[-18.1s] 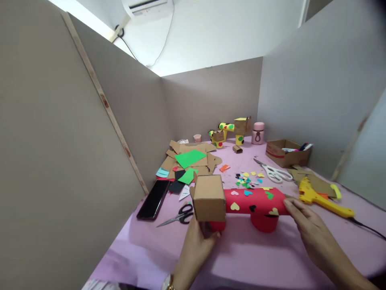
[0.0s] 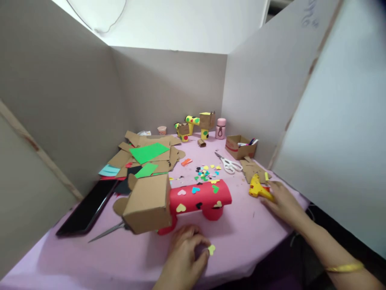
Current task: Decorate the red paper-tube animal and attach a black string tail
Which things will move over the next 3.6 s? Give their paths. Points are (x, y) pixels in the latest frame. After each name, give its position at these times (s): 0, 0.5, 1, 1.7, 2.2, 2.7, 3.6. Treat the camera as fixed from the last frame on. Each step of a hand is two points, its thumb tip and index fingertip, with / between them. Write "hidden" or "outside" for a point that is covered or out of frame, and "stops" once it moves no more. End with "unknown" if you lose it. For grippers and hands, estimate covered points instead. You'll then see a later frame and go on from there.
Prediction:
red paper-tube animal with cardboard head: (180, 200) (180, 200) (180, 200) (180, 200) (183, 208) (186, 207) (186, 205)
yellow hot glue gun: (261, 190) (265, 198) stops
small yellow paper heart: (212, 250) (212, 255) (210, 255) (184, 248) (170, 237) stops
left hand: (205, 254)/(211, 251) (207, 259)/(212, 254) (206, 261)/(211, 251) (181, 260)/(186, 264) (163, 243)/(138, 215) (171, 235)/(163, 220) (166, 238)/(163, 221)
right hand: (262, 197)/(262, 188) (219, 248)/(214, 254) (219, 247)/(214, 252) (192, 243)/(188, 252) (176, 235)/(175, 242) (176, 234)/(172, 239) (177, 237)/(168, 241)

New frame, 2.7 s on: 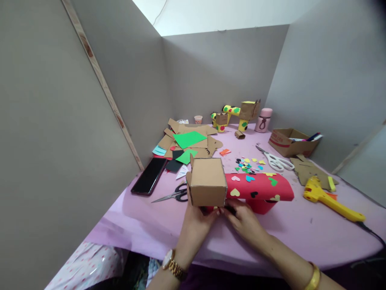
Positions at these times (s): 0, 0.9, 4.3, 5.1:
red paper-tube animal with cardboard head: (236, 187) (234, 186) (231, 175) (231, 175)
small blue paper heart: hidden hidden (259, 161) (273, 164)
right hand: (223, 209)/(219, 212) (224, 211)/(217, 212) (266, 164)/(260, 164) (275, 163)/(273, 166)

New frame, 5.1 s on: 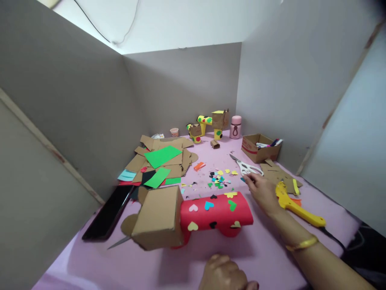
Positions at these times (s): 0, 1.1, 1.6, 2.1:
small blue paper heart: (243, 179) hidden hidden (259, 239)
right hand: (244, 177)/(244, 181) (266, 249)/(256, 258) unknown

